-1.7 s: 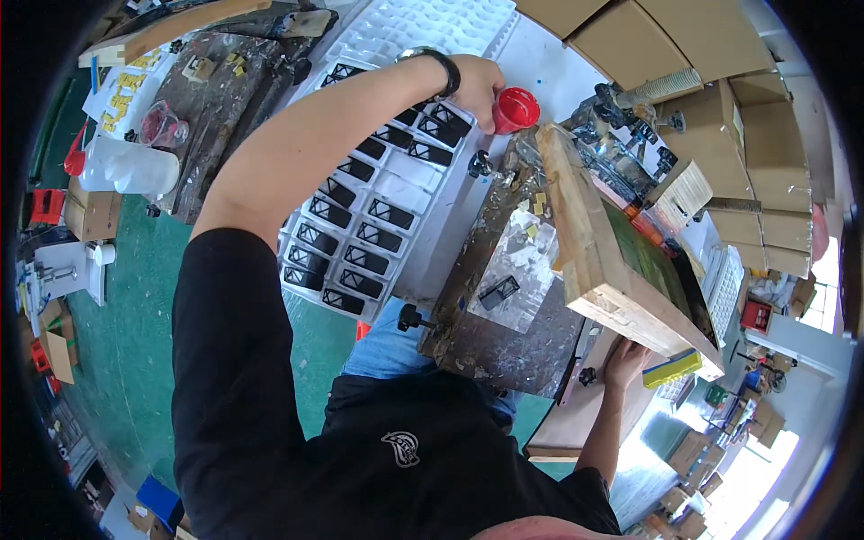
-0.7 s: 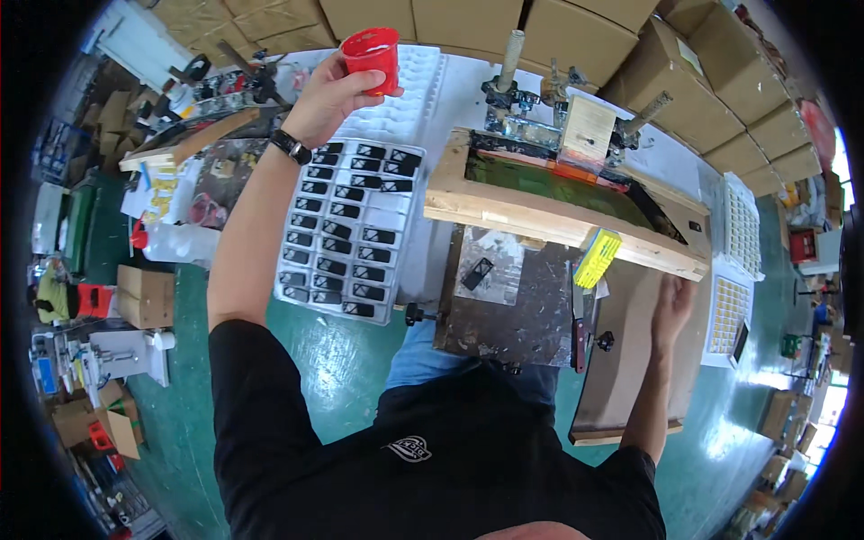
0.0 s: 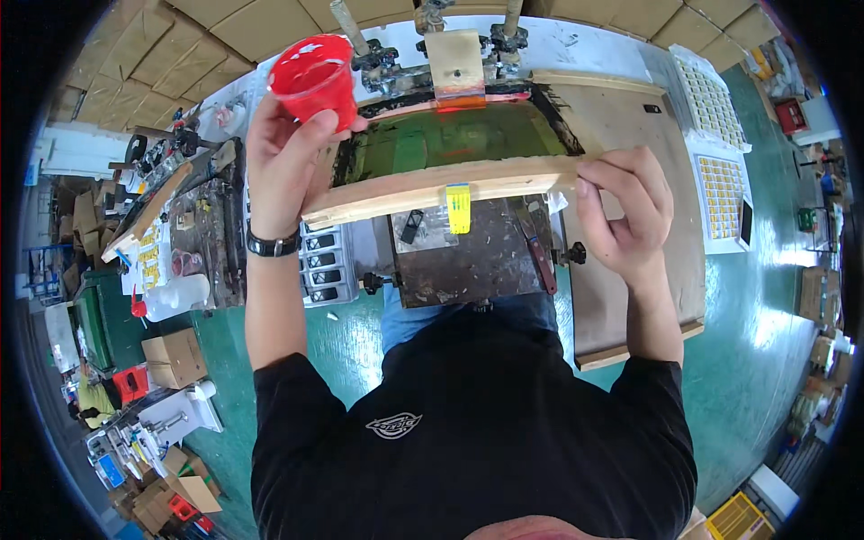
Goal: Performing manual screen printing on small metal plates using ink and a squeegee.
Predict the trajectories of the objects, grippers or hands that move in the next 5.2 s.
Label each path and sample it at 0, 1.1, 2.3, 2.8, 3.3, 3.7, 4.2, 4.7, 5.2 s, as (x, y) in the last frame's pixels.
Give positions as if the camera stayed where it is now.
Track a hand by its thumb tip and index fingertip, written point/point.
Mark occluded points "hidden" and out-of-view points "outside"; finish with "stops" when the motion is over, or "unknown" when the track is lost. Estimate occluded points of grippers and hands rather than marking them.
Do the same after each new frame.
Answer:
red ink cup: (316, 85) (393, 113) (412, 90) (417, 89) (419, 91) (420, 91) (414, 82) (409, 88) (416, 91)
wooden screen frame with green mesh and yellow tag: (452, 146) (462, 163) stops
wooden-handled squeegee: (456, 67) (524, 83) (522, 80) (519, 76) (516, 78) (514, 77) (514, 82) (515, 81) (509, 84)
left hand: (322, 123)/(319, 75) (381, 148)/(374, 94) (399, 123)/(400, 69) (403, 121)/(403, 67) (406, 122)/(409, 71) (407, 122)/(410, 70) (401, 113)/(398, 64) (399, 117)/(395, 71) (406, 122)/(405, 74)
right hand: (590, 180)/(588, 168) (541, 102)/(538, 75) (532, 97)/(537, 81) (530, 92)/(534, 74) (527, 95)/(532, 75) (529, 94)/(534, 73) (526, 98)/(527, 75) (532, 95)/(533, 72) (524, 101)/(524, 78)

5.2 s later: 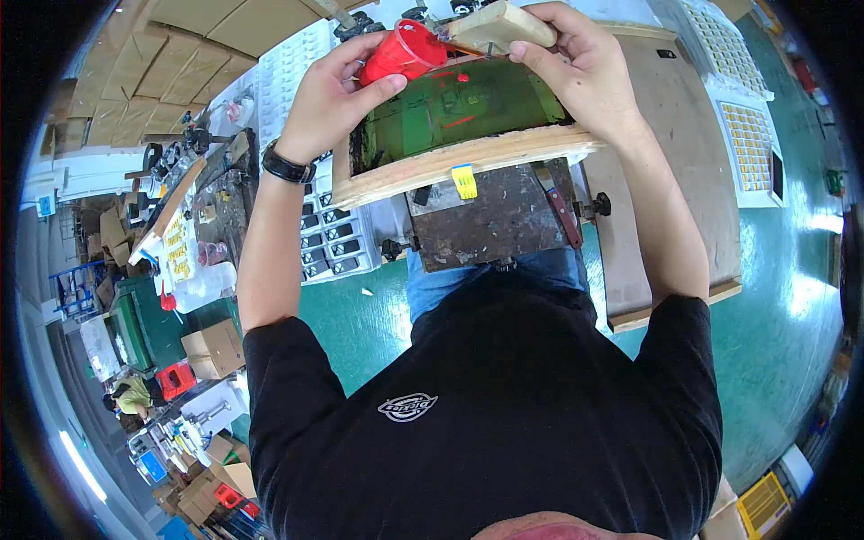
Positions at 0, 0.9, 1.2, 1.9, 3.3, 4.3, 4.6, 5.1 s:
red ink cup: (404, 54) (334, 43) (319, 75) (322, 99) (347, 81) (275, 104) (261, 114) (253, 79)
wooden-handled squeegee: (494, 31) (504, 37) (542, 47) (537, 37) (418, 36) (443, 65) (458, 66) (439, 17)
left hand: (398, 85)/(391, 40) (360, 68)/(375, 39) (405, 77)/(398, 45) (415, 91)/(393, 58) (394, 102)/(372, 62) (329, 103)/(304, 87) (324, 102)/(299, 86) (307, 68)/(290, 58)
right hand: (514, 46)/(510, 23) (529, 54)/(522, 27) (567, 59)/(557, 33) (567, 45)/(559, 24) (459, 41)/(428, 21) (468, 61)/(446, 34) (480, 58)/(456, 33) (545, 16)/outside

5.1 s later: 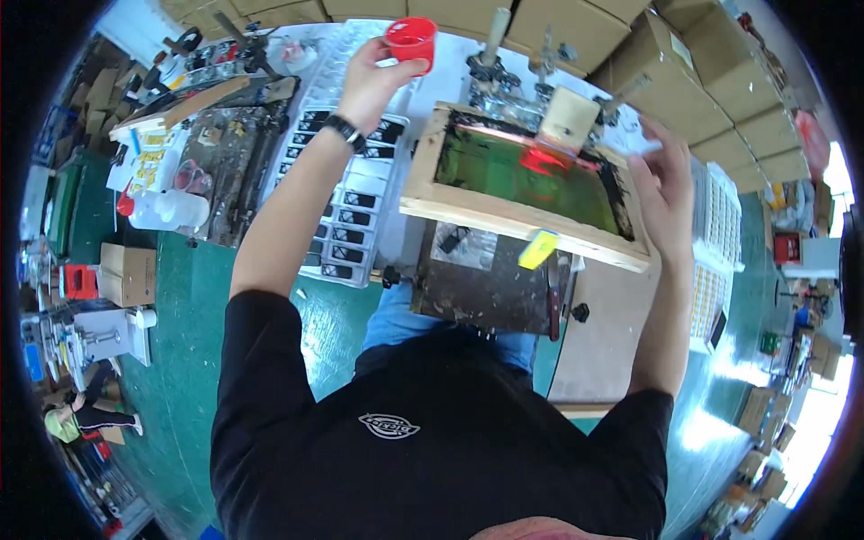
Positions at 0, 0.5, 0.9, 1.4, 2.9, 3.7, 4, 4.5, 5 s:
red ink cup: (412, 45) (450, 56) (469, 63) stops
wooden screen frame with green mesh and yellow tag: (529, 186) (537, 169) (539, 175) (572, 161) (438, 115) (470, 148) (508, 176) (542, 180) (550, 164)
left hand: (419, 64)/(405, 42) (452, 79)/(448, 65) (448, 80)/(437, 64) (312, 165)/(304, 146) (280, 118)/(282, 107) (323, 128)/(322, 111) (362, 179)/(359, 150) (436, 206)/(429, 151) (422, 269)/(408, 207)
right hand: (637, 163)/(641, 127) (677, 238)/(666, 214) (690, 236)/(667, 204) (702, 229)/(692, 199) (588, 319)/(601, 301) (578, 300)/(593, 283) (581, 294)/(587, 287) (594, 286)/(601, 264) (592, 284)/(596, 267)

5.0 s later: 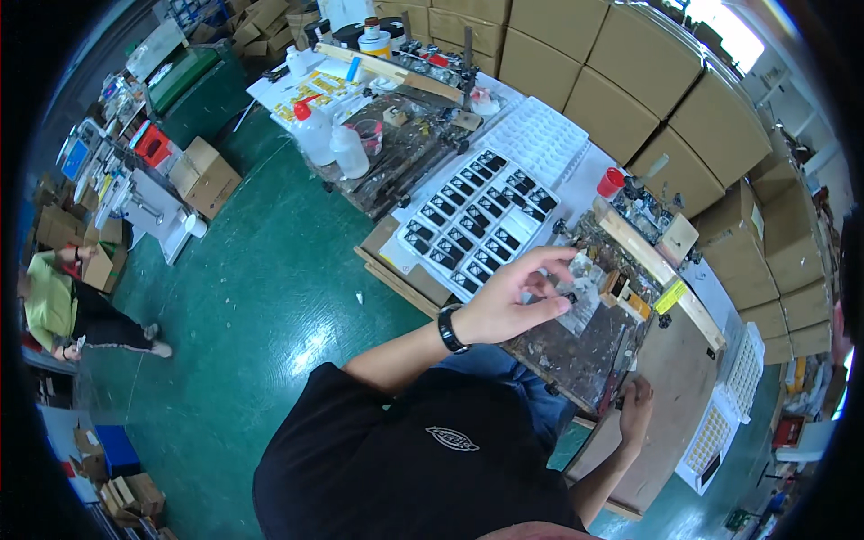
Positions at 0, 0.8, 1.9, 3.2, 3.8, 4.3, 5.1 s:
small brown bottle with white label: (373, 34) (373, 34) (373, 34) (373, 34) (367, 32) (349, 5) (578, 385)
brown screw cap: (371, 23) (371, 23) (371, 23) (371, 23) (365, 27) (415, 86) (583, 376)
left hand: (561, 303)/(574, 256) (340, 255)/(333, 233) (418, 241)/(420, 221) (293, 19)/(296, 15) (357, 31)/(369, 21) (331, 4)/outside (578, 409)/(614, 365)
right hand: (630, 391)/(637, 379) (648, 373)/(648, 366) (636, 379)/(650, 365) (637, 391)/(642, 381) (664, 451)/(656, 431) (649, 387)/(642, 384) (595, 426)/(619, 390)

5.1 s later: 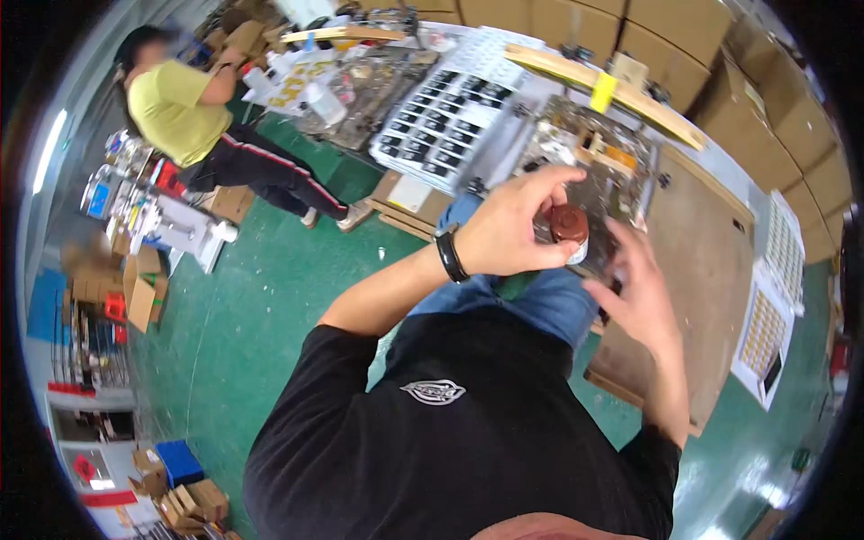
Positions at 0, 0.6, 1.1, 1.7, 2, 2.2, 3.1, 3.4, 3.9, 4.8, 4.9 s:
small brown bottle with white label: (570, 239) (564, 208) (560, 249) (576, 239) (580, 261) (576, 264) (586, 253) (577, 231) (572, 251) (528, 209) (532, 210)
brown screw cap: (567, 223) (580, 190) (574, 225) (579, 216) (585, 235) (582, 241) (606, 224) (603, 211) (624, 211) (657, 232) (657, 232)
translucent plastic bottle plug: hidden hidden hidden hidden hidden hidden hidden hidden (582, 213) (546, 173) (553, 176)
left hand: (561, 247)/(578, 180) (587, 239)/(585, 192) (548, 234)/(548, 211) (550, 236)/(553, 217) (541, 264)/(565, 257) (536, 267)/(566, 258) (564, 224)/(576, 225) (566, 205)/(569, 195) (547, 208)/(563, 217) (547, 214)/(549, 184) (552, 210)/(553, 180)
right hand: (600, 280)/(612, 228) (597, 241)/(609, 219) (557, 209)/(567, 197) (559, 207)/(569, 198) (570, 227)/(574, 212) (569, 232)/(569, 216) (597, 220)/(601, 205) (591, 206)/(599, 200) (616, 219)/(619, 194) (631, 215)/(638, 205) (600, 199)/(606, 187)

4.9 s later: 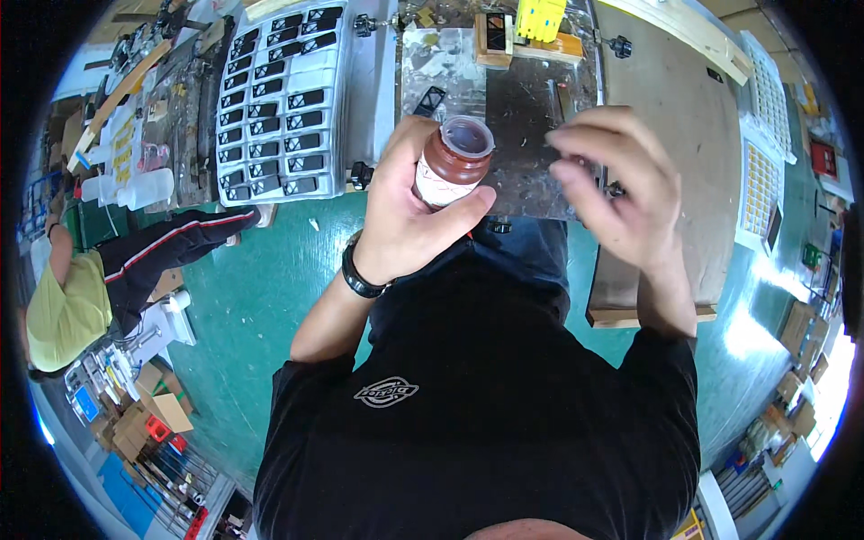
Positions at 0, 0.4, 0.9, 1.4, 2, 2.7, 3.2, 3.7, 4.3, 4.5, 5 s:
small brown bottle with white label: (452, 165) (436, 168) (452, 175) (465, 169) (485, 190) (497, 208) (498, 223) (457, 195) (449, 174) (442, 163) (414, 176)
translucent plastic bottle plug: (467, 135) (459, 152) (470, 153) (484, 152) (514, 181) (533, 205) (536, 229) (614, 101) (591, 81) stops
left hand: (487, 194)/(471, 143) (453, 189)/(437, 144) (464, 201)/(446, 145) (467, 197)/(461, 146) (484, 215)/(489, 161) (496, 237)/(508, 187) (494, 246)/(511, 196) (480, 230)/(480, 167) (477, 206)/(461, 140) (471, 199)/(455, 127) (424, 212)/(424, 134)
right hand: (562, 164)/(567, 141) (492, 171)/(477, 163) (508, 166)/(491, 162) (525, 171)/(510, 167) (559, 199)/(545, 196) (562, 225)/(562, 223) (582, 239)/(573, 239) (633, 115)/(622, 115) (613, 96)/(601, 96) (623, 102)/(609, 98) (642, 89)/(631, 78)

